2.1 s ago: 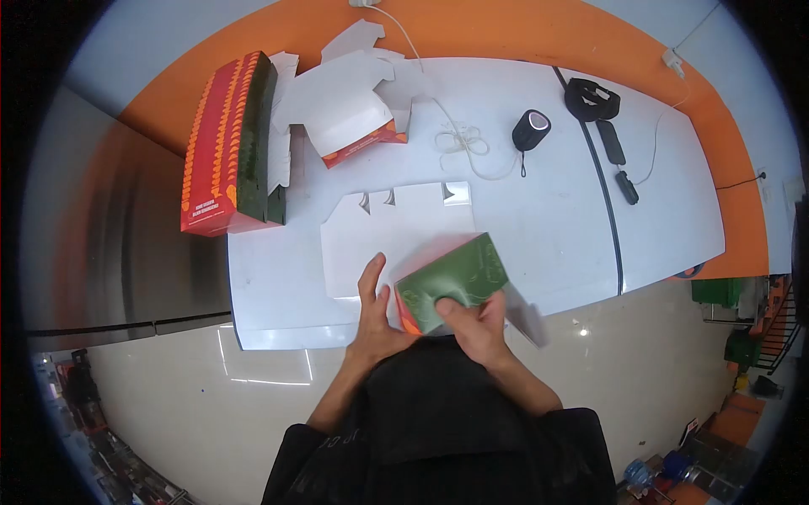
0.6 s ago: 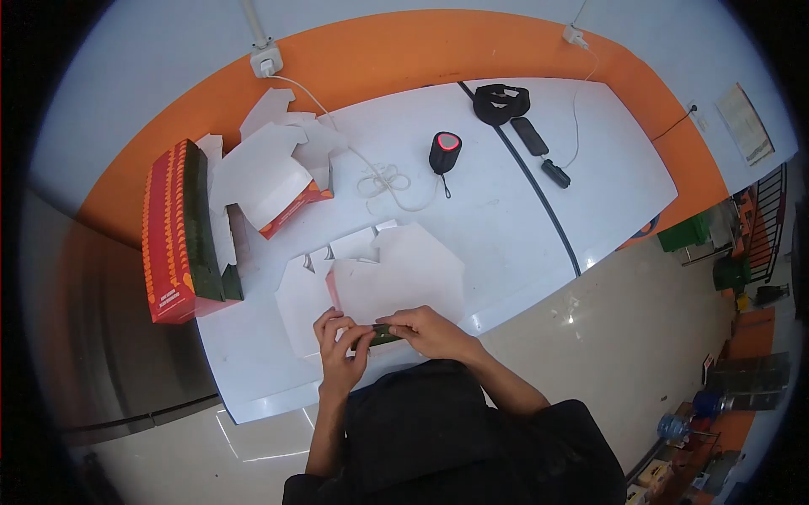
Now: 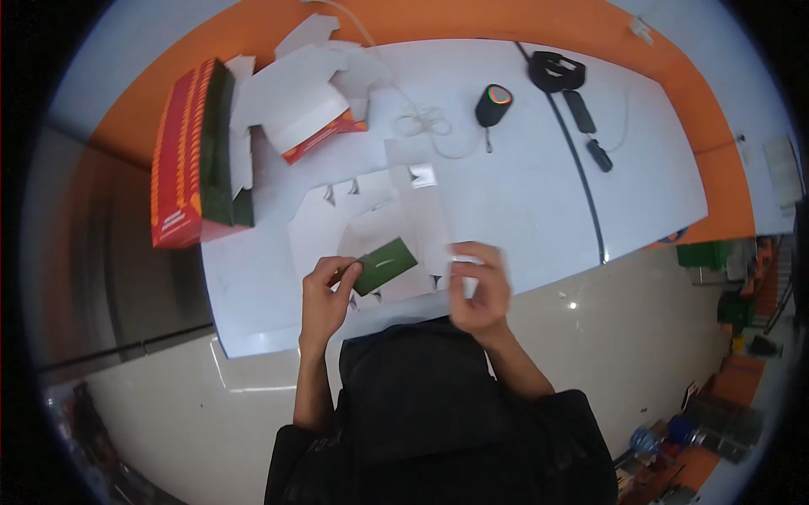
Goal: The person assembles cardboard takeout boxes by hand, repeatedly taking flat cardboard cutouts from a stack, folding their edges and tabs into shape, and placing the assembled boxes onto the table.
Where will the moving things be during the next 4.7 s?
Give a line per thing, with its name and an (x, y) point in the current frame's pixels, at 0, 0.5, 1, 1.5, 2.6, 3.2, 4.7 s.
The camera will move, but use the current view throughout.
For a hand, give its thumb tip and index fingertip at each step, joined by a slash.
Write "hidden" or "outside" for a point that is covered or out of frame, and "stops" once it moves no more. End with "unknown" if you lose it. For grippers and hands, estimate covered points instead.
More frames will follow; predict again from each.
red and green cardboard takeout box: (389, 234) (390, 229) (376, 233) (381, 228) (304, 86) stops
red and green cardboard takeout box: (326, 230) (326, 230) (326, 230) (326, 230) (326, 230) (303, 242) (265, 253)
left hand: (358, 268)/(359, 264) (361, 278)/(362, 269) (375, 272)/(374, 265) (374, 263)/(374, 259) (405, 303)/(409, 255) (393, 271)/(394, 271) (392, 247)/(396, 260)
right hand: (451, 270)/(452, 263) (390, 244)/(389, 222) (382, 267)/(370, 256) (391, 257)/(382, 237) (446, 294)/(447, 266) (458, 276)/(456, 268) (408, 263)/(409, 254)

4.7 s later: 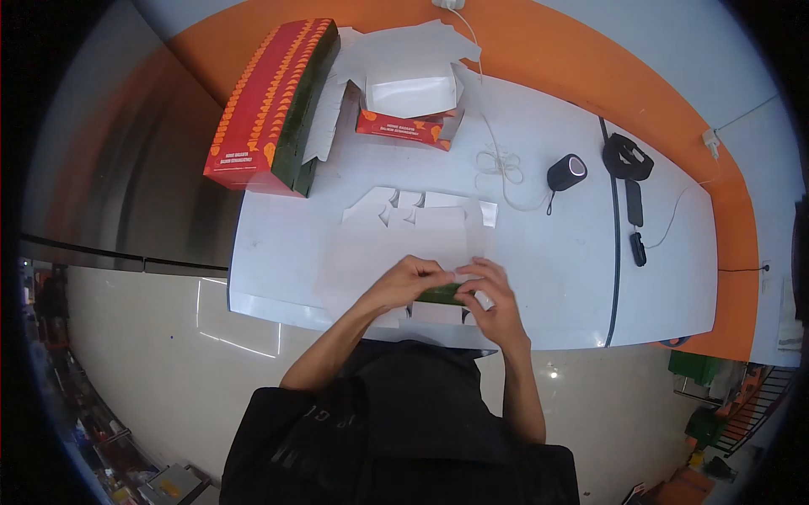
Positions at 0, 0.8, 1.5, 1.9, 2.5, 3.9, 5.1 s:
red and green cardboard takeout box: (404, 259) (400, 245) (440, 248) (480, 288) (447, 262) (432, 236) (461, 237)
left hand: (449, 274)/(446, 286) (410, 269)/(407, 233) (442, 309)/(443, 290) (449, 323)/(442, 268) (416, 322)/(396, 266) (402, 276)/(401, 271) (449, 282)/(444, 273)
right hand: (460, 294)/(465, 287) (452, 283)/(451, 287) (455, 299)/(456, 289) (525, 286)/(512, 258) (441, 322)/(423, 300) (521, 291)/(532, 274) (468, 261)/(470, 250)

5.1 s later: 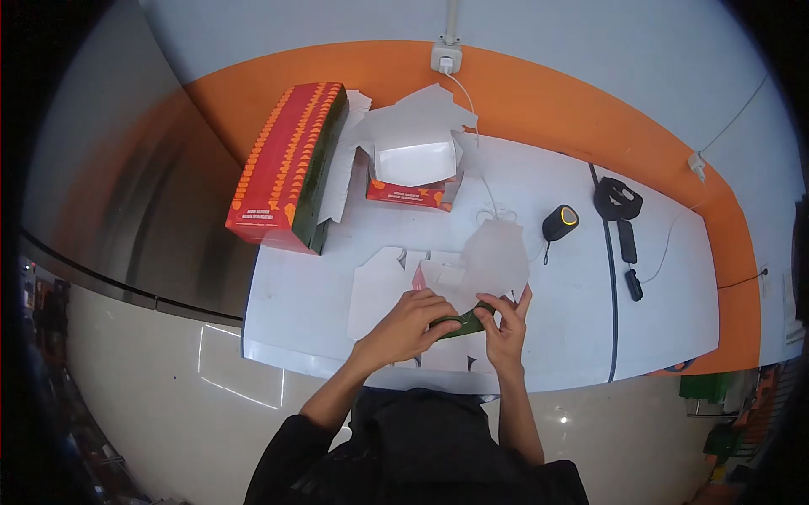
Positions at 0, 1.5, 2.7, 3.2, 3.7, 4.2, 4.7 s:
red and green cardboard takeout box: (465, 290) (532, 158) stops
red and green cardboard takeout box: (383, 293) (424, 308) (427, 306) (418, 301) (430, 300) (444, 298) (476, 315)
left hand: (456, 330)/(451, 322) (437, 361)/(437, 357) (433, 327)/(437, 322) (422, 362)/(432, 356) (421, 319)/(422, 301) (437, 342)/(447, 319) (450, 360)/(410, 311)
right hand: (472, 312)/(473, 301) (473, 386)/(478, 353) (467, 329)/(471, 311) (465, 331)/(461, 319) (450, 335)/(447, 323) (453, 335)/(453, 327) (498, 332)/(499, 327)

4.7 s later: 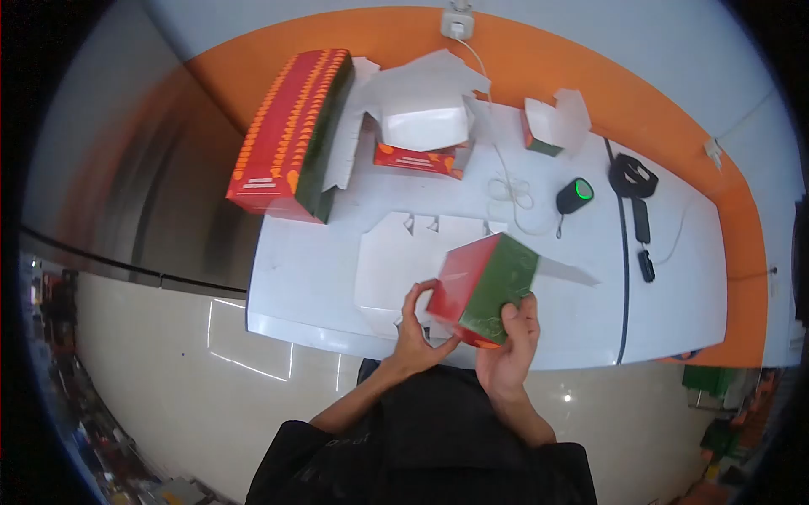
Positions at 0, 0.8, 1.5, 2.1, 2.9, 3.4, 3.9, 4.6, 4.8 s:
red and green cardboard takeout box: (487, 288) (493, 264) (489, 263) (481, 274) (450, 275) (569, 114) (549, 117) stops
red and green cardboard takeout box: (398, 265) (398, 265) (398, 265) (398, 265) (398, 265) (398, 265) (422, 279) (432, 281) (420, 273)
left hand: (458, 334)/(417, 282) (434, 333)/(429, 295) (456, 321)/(451, 313) (420, 304)/(419, 294) (449, 311)/(446, 292) (440, 349)/(448, 325) (443, 341)/(441, 337) (448, 300)/(447, 295) (454, 298)/(455, 293)
right hand: (510, 307)/(511, 302) (470, 337)/(460, 320) (466, 324)/(464, 315) (484, 309)/(482, 288) (452, 325)/(456, 292) (576, 156)/(606, 123) (473, 355)/(461, 320) (509, 307)/(512, 298) (477, 305)/(481, 294)

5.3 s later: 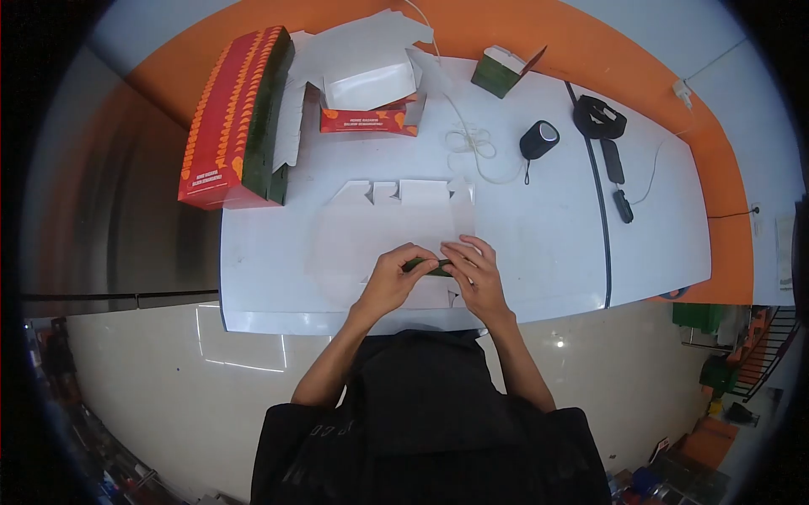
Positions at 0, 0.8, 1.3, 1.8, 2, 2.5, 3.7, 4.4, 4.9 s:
red and green cardboard takeout box: (392, 240) (409, 230) (449, 218) (477, 237) (448, 237) (442, 225) (446, 228) (426, 248) (418, 242)
left hand: (433, 264)/(433, 261) (401, 245)/(405, 232) (424, 289)/(421, 256) (414, 278)/(413, 256) (399, 280)/(400, 269) (385, 276)/(374, 232) (401, 278)/(397, 276) (423, 293)/(418, 291) (427, 283)/(428, 263)
right hand: (450, 267)/(445, 256) (441, 264)/(436, 255) (433, 271)/(431, 257) (429, 278)/(437, 220) (410, 317)/(406, 263) (440, 293)/(426, 284) (452, 275)/(452, 247) (453, 280)/(450, 268) (439, 296)/(438, 263)

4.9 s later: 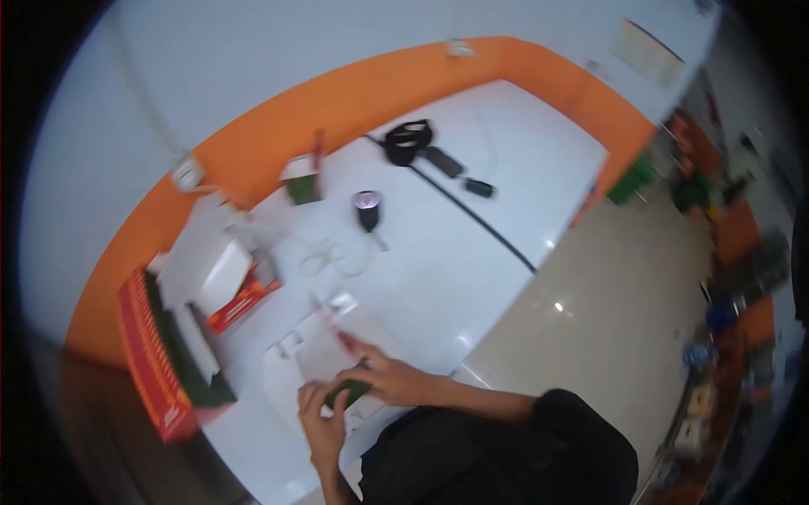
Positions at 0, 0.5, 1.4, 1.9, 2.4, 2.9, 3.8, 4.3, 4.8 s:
red and green cardboard takeout box: (335, 364) (285, 199) (284, 212) stops
red and green cardboard takeout box: (286, 379) (286, 379) (319, 375) (335, 357) (331, 373) (320, 372) (326, 361) (350, 345) (341, 342)
left hand: (343, 396)/(332, 383) (378, 416)/(368, 397) (360, 436)/(349, 426) (323, 393)/(315, 381) (324, 403)/(320, 397) (311, 403)/(308, 399) (326, 400)/(319, 387) (366, 403)/(302, 400) (330, 401)/(320, 388)
right hand: (366, 395)/(341, 377) (297, 258)/(292, 214) (362, 368)/(360, 362) (348, 381)/(351, 379) (345, 398)/(341, 394) (361, 402)/(349, 391) (349, 398)/(338, 393) (352, 354)/(337, 342) (357, 424)/(317, 397)

